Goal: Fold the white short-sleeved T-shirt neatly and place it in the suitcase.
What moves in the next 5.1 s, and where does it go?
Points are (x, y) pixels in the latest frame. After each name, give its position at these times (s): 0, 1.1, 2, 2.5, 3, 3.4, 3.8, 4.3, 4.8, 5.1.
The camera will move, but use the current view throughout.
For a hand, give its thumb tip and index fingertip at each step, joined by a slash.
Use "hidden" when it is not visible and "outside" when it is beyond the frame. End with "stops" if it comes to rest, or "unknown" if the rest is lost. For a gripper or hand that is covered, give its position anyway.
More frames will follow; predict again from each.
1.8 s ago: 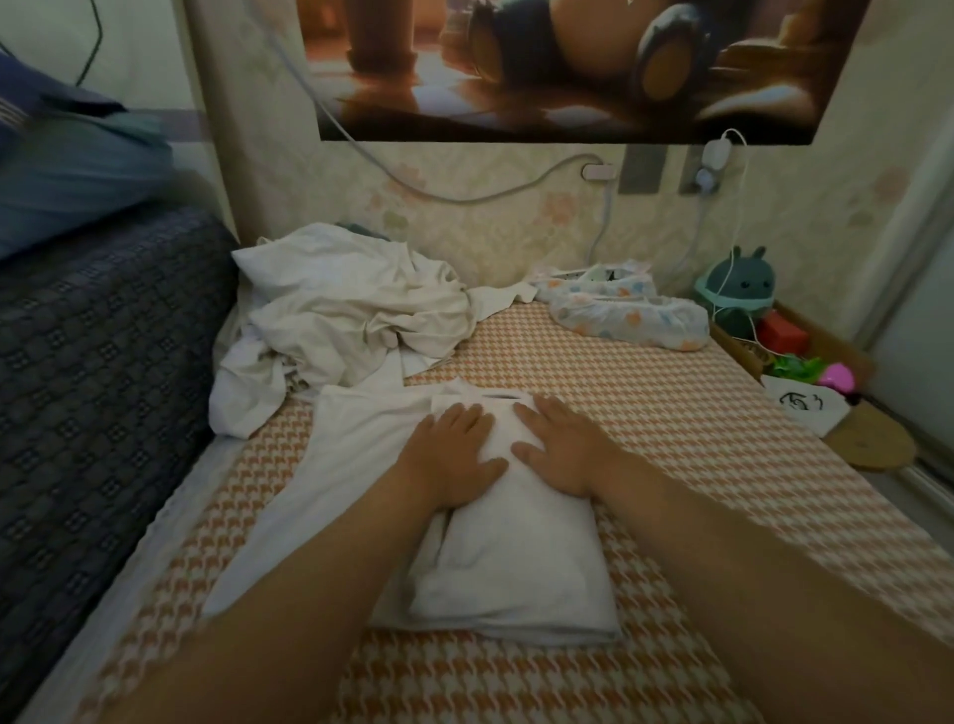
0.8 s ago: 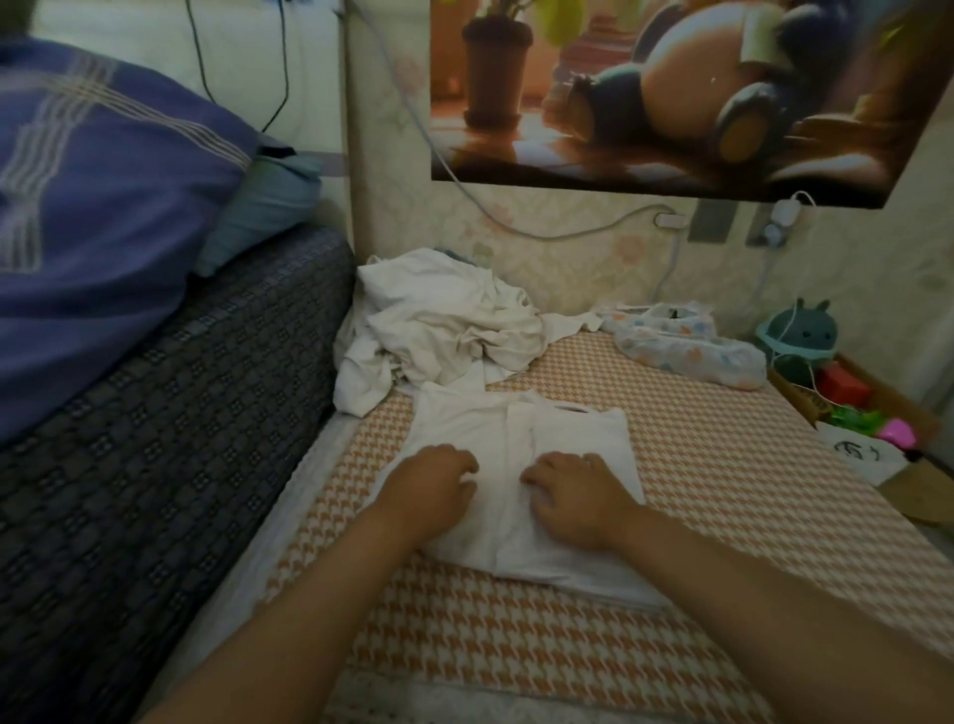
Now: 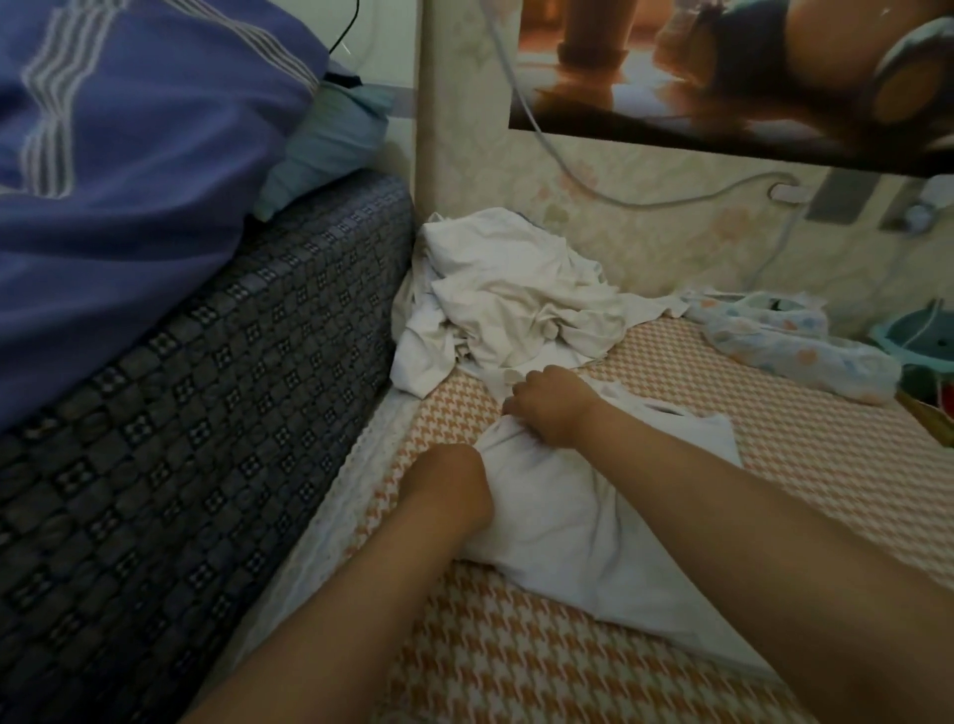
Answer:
white short-sleeved T-shirt: (581, 515) (700, 528) (729, 517) (748, 518) (708, 491) (707, 493) (701, 491) (709, 499) (694, 495) (693, 500)
left hand: (477, 485)/(465, 479) (709, 592)/(697, 502) (680, 590)/(685, 579) (724, 518)/(709, 486) (741, 561)/(719, 499) (714, 575)/(679, 466) (678, 557)/(671, 484) (666, 445)/(633, 429) (690, 466)/(661, 441) (704, 531)/(672, 444)
right hand: (546, 424)/(525, 413) (690, 468)/(679, 430) (753, 663)/(715, 552) (805, 494)/(809, 515) (769, 471)/(768, 464) (739, 580)/(722, 482) (739, 560)/(721, 489) (777, 480)/(779, 469) (724, 478)/(705, 450) (722, 510)/(704, 453)

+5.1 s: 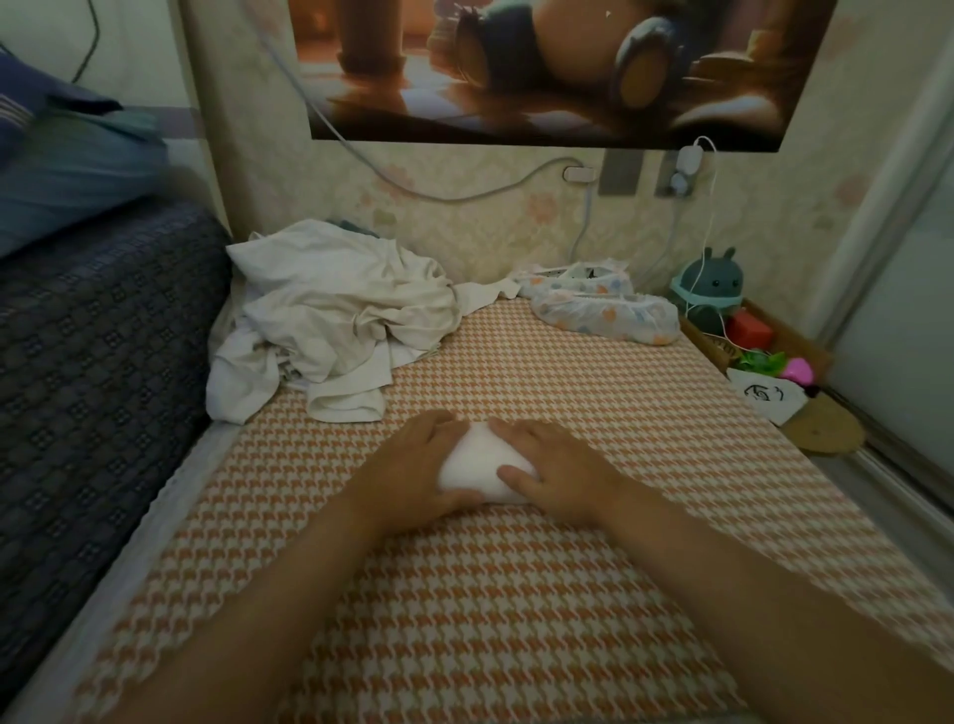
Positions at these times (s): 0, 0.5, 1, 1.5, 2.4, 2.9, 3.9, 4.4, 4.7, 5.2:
white short-sleeved T-shirt: (483, 463) (485, 509) (471, 510) (622, 425) (755, 492) outside outside outside outside outside
left hand: (485, 489)/(465, 417) (448, 438)/(440, 426) (454, 433)/(447, 419) (584, 443)/(595, 375) (715, 533)/(698, 454) outside outside outside outside outside
right hand: (501, 466)/(497, 418) (492, 454)/(515, 463) (472, 484)/(489, 411) (618, 446)/(603, 412) (729, 504)/(717, 443) outside outside outside outside outside

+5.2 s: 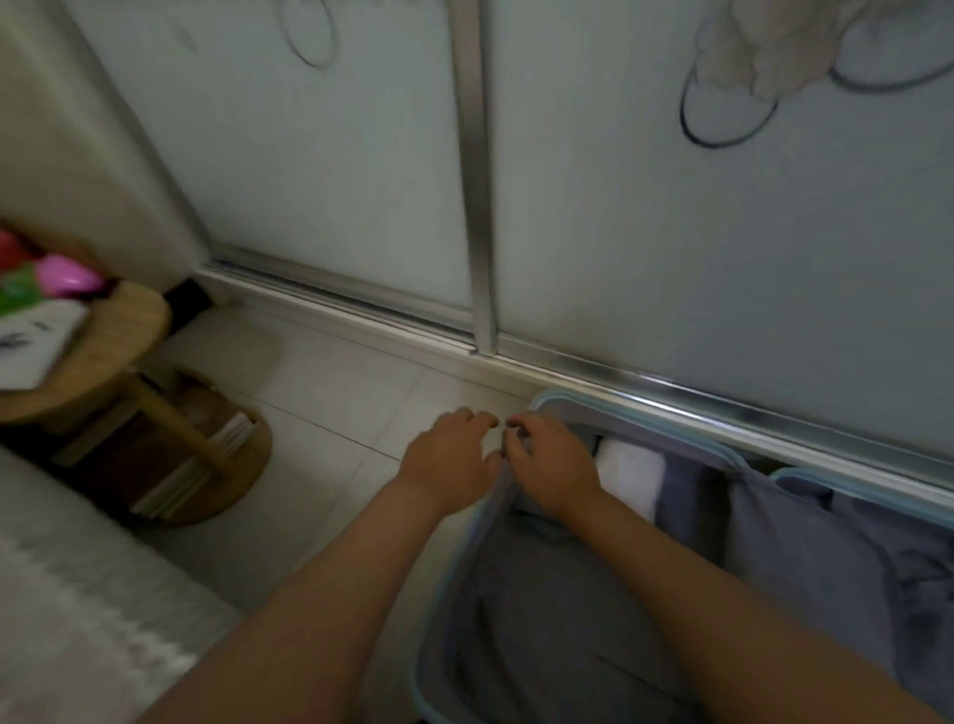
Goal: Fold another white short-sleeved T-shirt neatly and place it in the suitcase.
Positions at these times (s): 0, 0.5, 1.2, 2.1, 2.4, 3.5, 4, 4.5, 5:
left hand: (502, 448)/(496, 415) outside unknown
right hand: (506, 433)/(506, 427) outside unknown

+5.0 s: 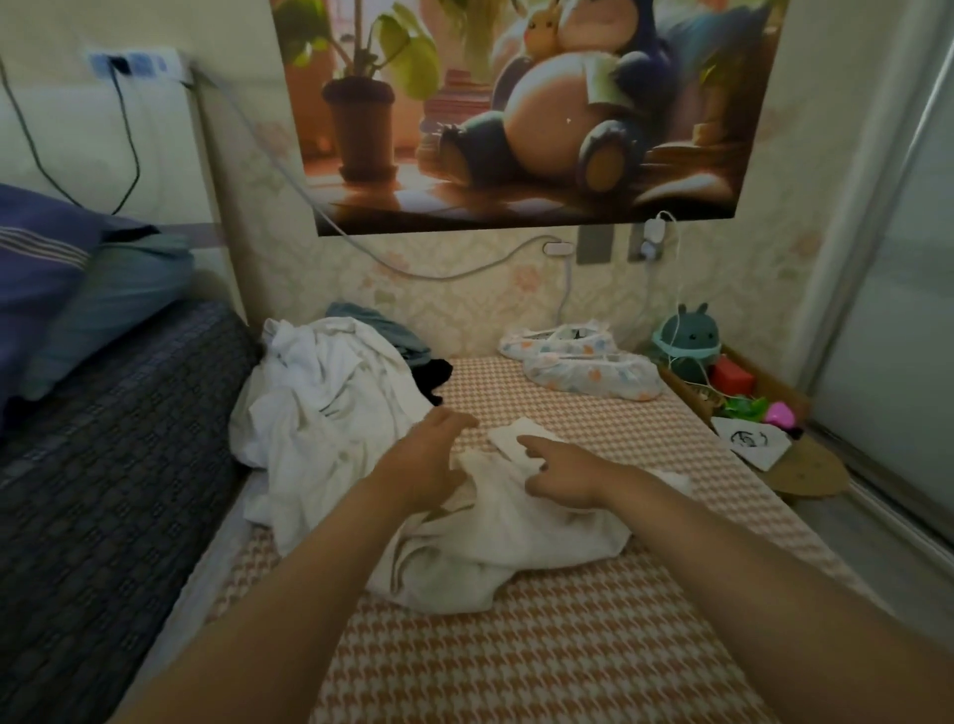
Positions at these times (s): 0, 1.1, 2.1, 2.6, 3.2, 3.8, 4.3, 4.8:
cream-white short-sleeved T-shirt: (492, 522) (439, 470) (445, 534) (438, 520) (442, 543) (460, 510) (470, 518) (468, 560)
left hand: (469, 475)/(475, 420) (401, 521)/(401, 502) (463, 597)/(460, 577) (440, 546)/(456, 531) (562, 537)/(560, 544) (615, 459)/(609, 462) (579, 518)/(594, 517) outside/(546, 652)
right hand: (520, 485)/(518, 435) (459, 493)/(444, 476) (540, 545)/(566, 559) (541, 515)/(549, 533) (621, 485)/(616, 474) (670, 414)/(669, 408) (651, 508)/(618, 466) (625, 667)/(590, 634)

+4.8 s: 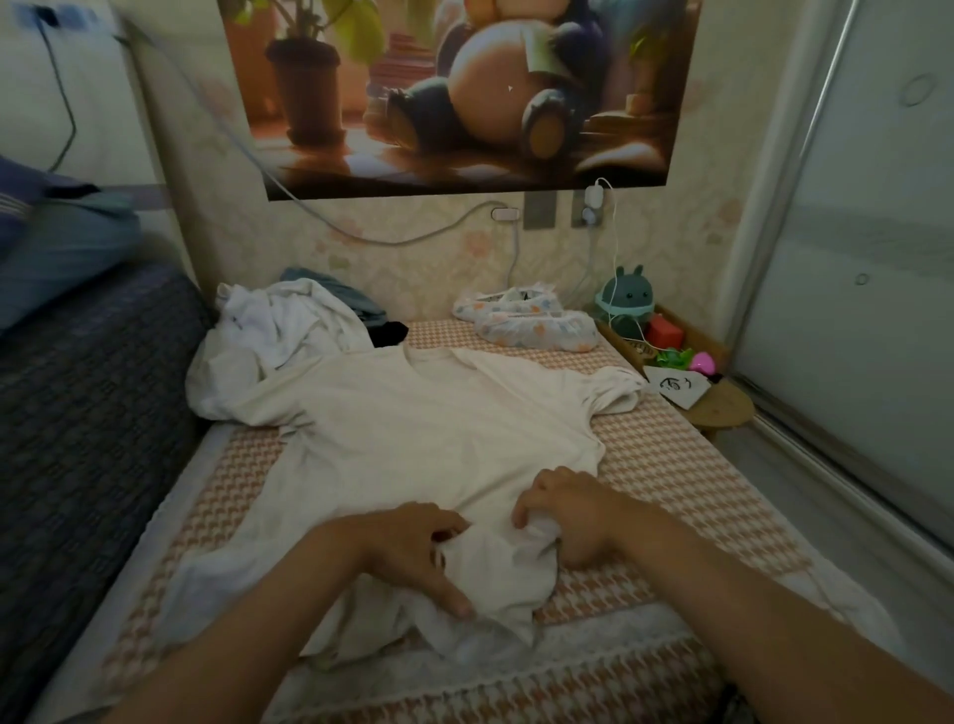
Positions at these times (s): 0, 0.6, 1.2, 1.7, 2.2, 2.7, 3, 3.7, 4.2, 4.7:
cream-white short-sleeved T-shirt: (417, 478) (438, 500) (413, 523) (429, 505) (436, 472) (445, 462) (424, 468) (386, 467) (410, 474) (419, 470)
left hand: (476, 611)/(482, 538) (412, 635)/(433, 544) (279, 665)/(298, 655) (378, 423)/(389, 432) (388, 381)/(380, 385) (376, 373)/(382, 360) (346, 372)/(343, 369) (209, 389)/(215, 381) (354, 415)/(349, 390) (347, 477)/(352, 444)
right hand: (549, 548)/(521, 526) (532, 493)/(511, 497) (381, 638)/(384, 636) (457, 402)/(433, 412) (463, 367)/(450, 362) (470, 356)/(452, 348) (450, 387)/(448, 370) (348, 417)/(364, 389) (423, 394)/(425, 375) (356, 481)/(352, 452)

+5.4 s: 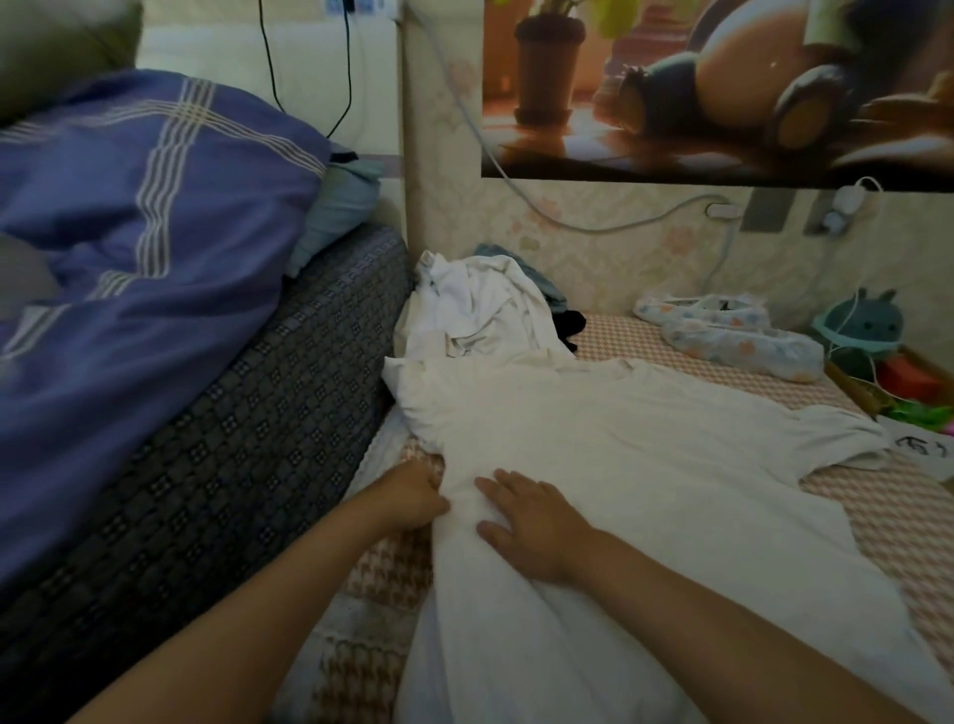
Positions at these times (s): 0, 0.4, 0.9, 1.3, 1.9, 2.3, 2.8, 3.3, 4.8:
cream-white short-sleeved T-shirt: (626, 530) (622, 537) (614, 518) (642, 531) (614, 476) (597, 484) (603, 461) (594, 457) (577, 444)
left hand: (443, 504)/(438, 501) (489, 486)/(478, 466) (772, 618)/(762, 597) (894, 691)/(819, 631) (676, 446)/(666, 419) (649, 614)/(606, 516) (569, 455)/(569, 433) (559, 496)/(564, 496) (493, 393)/(496, 383)
right hand: (478, 522)/(480, 472) (543, 524)/(531, 480) (821, 533)/(829, 503) (839, 598)/(865, 547) (793, 459)/(795, 430) (686, 540)/(640, 471) (657, 456)/(653, 445) (623, 476)/(620, 458) (629, 362)/(621, 347)

